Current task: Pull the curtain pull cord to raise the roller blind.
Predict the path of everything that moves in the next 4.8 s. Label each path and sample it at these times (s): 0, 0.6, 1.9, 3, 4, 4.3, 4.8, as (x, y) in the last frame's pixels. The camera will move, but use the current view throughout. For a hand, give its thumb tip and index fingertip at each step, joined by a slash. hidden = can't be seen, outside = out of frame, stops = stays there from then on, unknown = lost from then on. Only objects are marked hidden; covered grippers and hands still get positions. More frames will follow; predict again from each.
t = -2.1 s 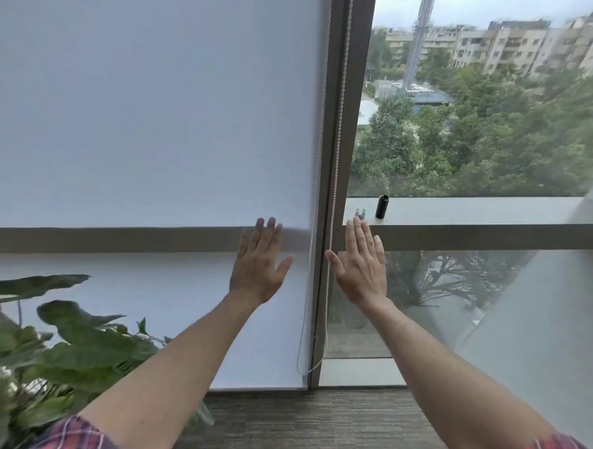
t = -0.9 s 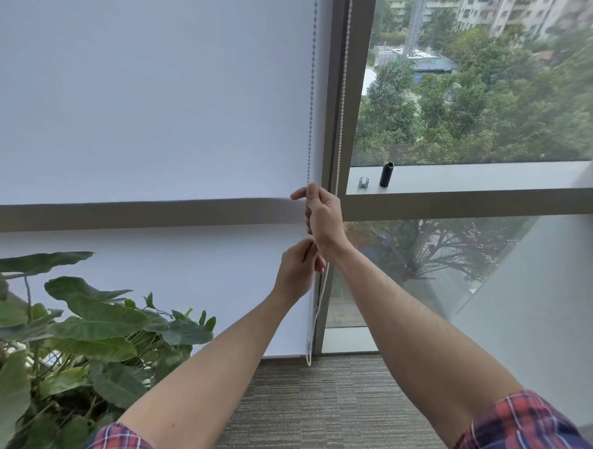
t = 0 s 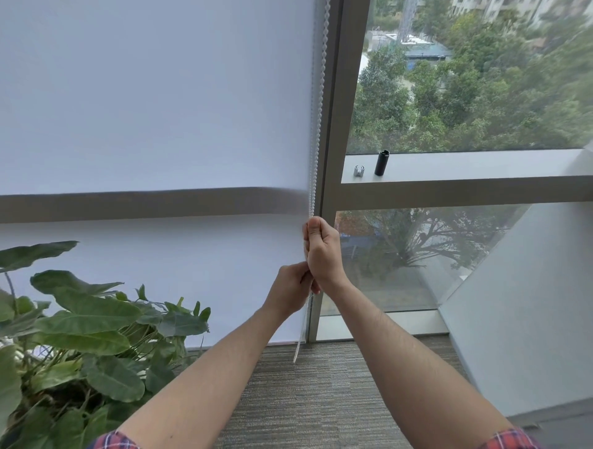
white beaded pull cord: (313, 222) (327, 235) (337, 202) (330, 211) (320, 203) (329, 187) (339, 215)
white roller blind: (156, 171) (156, 165) (164, 163) (167, 156) (147, 153) (152, 156) (167, 149)
left hand: (306, 271)/(317, 287) (313, 299)/(315, 293) (322, 262)/(331, 285) (321, 231)/(338, 236) (313, 263)/(324, 279) (319, 270)/(327, 287) (307, 282)/(314, 292)
right hand: (312, 217)/(305, 239) (321, 255)/(314, 275) (337, 174)/(310, 176) (323, 262)/(315, 289) (332, 167)/(299, 180) (333, 179)/(319, 219) (332, 240)/(320, 272)

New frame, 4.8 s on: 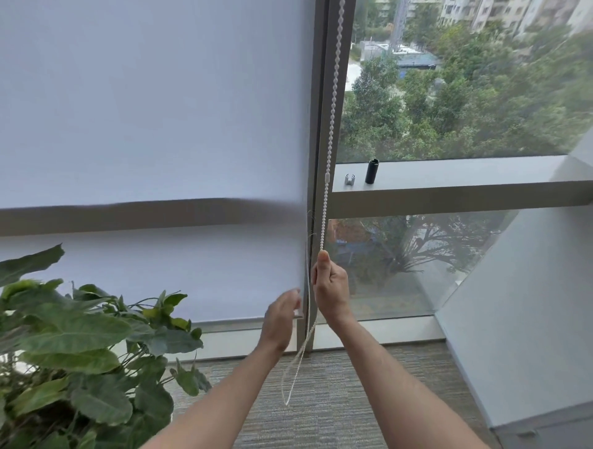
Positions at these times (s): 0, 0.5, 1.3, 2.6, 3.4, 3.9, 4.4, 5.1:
white beaded pull cord: (323, 227) (309, 221) (303, 213) (309, 199) (307, 204) (324, 196) (323, 181) (315, 177)
white roller blind: (154, 162) (144, 155) (146, 159) (140, 137) (135, 133) (150, 125) (136, 113) (125, 98)
left hand: (298, 292)/(306, 302) (304, 223)/(317, 246) (293, 300)/(303, 312) (308, 204)/(327, 221) (301, 258)/(315, 275) (320, 288)/(326, 310) (318, 174)/(335, 197) (307, 251)/(315, 270)
right hand: (322, 249)/(311, 282) (304, 275)/(298, 306) (315, 188)/(299, 227) (304, 260)/(304, 291) (317, 145)/(283, 170) (325, 203)/(316, 237) (317, 238)/(313, 267) (327, 106)/(287, 129)

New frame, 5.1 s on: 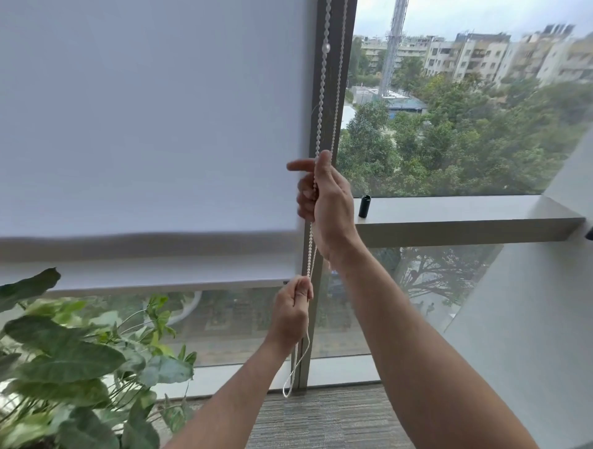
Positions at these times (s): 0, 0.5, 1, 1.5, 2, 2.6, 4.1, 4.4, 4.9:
white beaded pull cord: (313, 213) (317, 214) (317, 210) (306, 216) (312, 213) (309, 220) (319, 131) (322, 97) (315, 110)
white roller blind: (153, 145) (151, 140) (148, 135) (146, 133) (147, 131) (147, 102) outside outside outside
left hand: (305, 281)/(311, 298) (295, 293)/(311, 310) (313, 205)/(327, 227) (307, 220)/(317, 241) (304, 275)/(310, 293) (299, 191)/(319, 189) (291, 70)/(319, 80) (315, 62)/(339, 83) (306, 173)/(322, 188)
right hand: (323, 156)/(289, 173) (318, 212)/(307, 247) (310, 263)/(302, 292) (327, 220)/(303, 229) (319, 168)/(307, 206) (305, 251)/(298, 282) (316, 164)/(308, 210) (311, 173)/(284, 196) outside/(292, 14)

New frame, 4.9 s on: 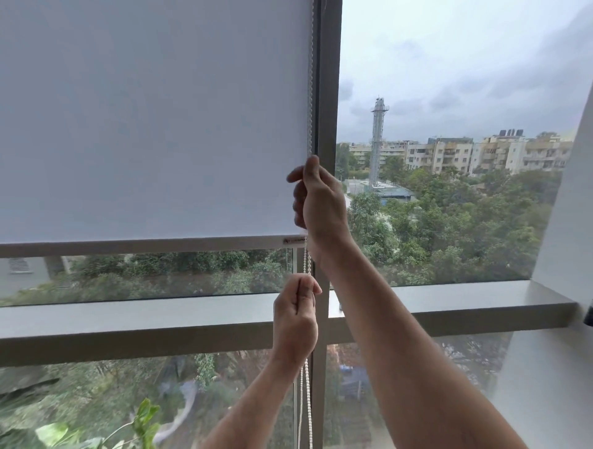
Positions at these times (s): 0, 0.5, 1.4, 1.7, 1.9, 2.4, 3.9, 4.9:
white beaded pull cord: (309, 236) (309, 223) (315, 214) (315, 204) (325, 179) (318, 154) (322, 116) (320, 44)
white roller blind: (154, 125) (149, 111) (134, 67) (124, 55) (113, 16) outside outside outside
left hand: (305, 281)/(319, 294) (275, 228)/(306, 239) (314, 248)/(326, 280) (307, 247)/(319, 276) (283, 223)/(310, 237) (318, 129)/(343, 152) (311, 10)/(345, 28) (308, 107)/(330, 127)
right hand: (313, 159)/(290, 182) (307, 222)/(290, 249) (333, 130)/(304, 146) (325, 126)/(313, 166) (329, 170)/(317, 206) (320, 237)/(318, 275) (318, 163)/(300, 201) outside

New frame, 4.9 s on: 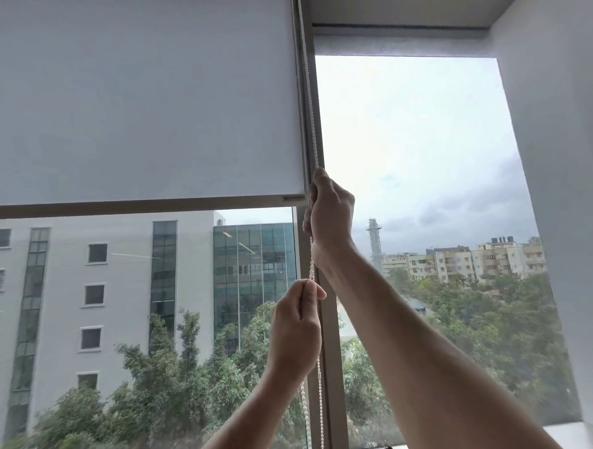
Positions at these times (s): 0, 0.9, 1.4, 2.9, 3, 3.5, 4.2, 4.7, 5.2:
white beaded pull cord: (312, 250) (314, 232) (310, 198) (311, 189) (311, 188) (315, 164) (316, 160) (313, 179) (310, 178)
white roller blind: (150, 105) (143, 65) (117, 43) (134, 7) (132, 3) outside outside outside outside
left hand: (308, 286)/(325, 301) (307, 163)/(328, 175) (305, 198)/(326, 217) (305, 141)/(325, 135) (303, 140)/(325, 134) (316, 188)/(338, 194) (285, 225)/(305, 225) (305, 124)/(319, 131) (303, 143)/(323, 138)
right hand: (315, 176)/(314, 206) (317, 263)/(317, 305) (342, 211)/(315, 228) (311, 217)/(296, 224) (319, 196)/(300, 214) (326, 119)/(304, 150) (318, 160)/(306, 182) (316, 216)/(304, 243) (349, 211)/(321, 227)

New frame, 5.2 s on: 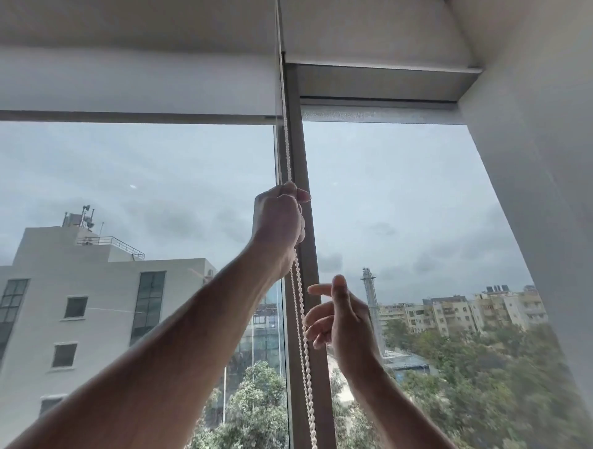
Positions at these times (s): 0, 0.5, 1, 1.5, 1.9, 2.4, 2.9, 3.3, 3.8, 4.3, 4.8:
white beaded pull cord: (294, 241) (292, 244) (291, 236) (300, 228) (304, 229) (302, 221) (294, 201) (300, 203) (300, 213) (293, 209) (287, 275)
white roller blind: (141, 61) (128, 60) (121, 45) (119, 12) (121, 15) (95, 3) outside outside outside outside hidden
left hand: (286, 205)/(306, 201) (294, 259)/(314, 276) (291, 276)/(308, 307) (273, 207)/(293, 231) (301, 203)/(320, 200) (304, 239)/(325, 256) (296, 253)/(307, 281) (290, 276)/(315, 298) (299, 180)/(316, 196) (294, 197)/(305, 220) (288, 250)/(301, 273)
right hand: (337, 277)/(306, 294) (303, 191)/(285, 216) (288, 215)/(271, 216) (299, 251)/(289, 275) (299, 270)/(291, 293) (311, 186)/(299, 219) (300, 201)/(278, 191) (303, 210)/(277, 209) (303, 258)/(293, 279) (301, 284)/(290, 297) (309, 303)/(295, 323)

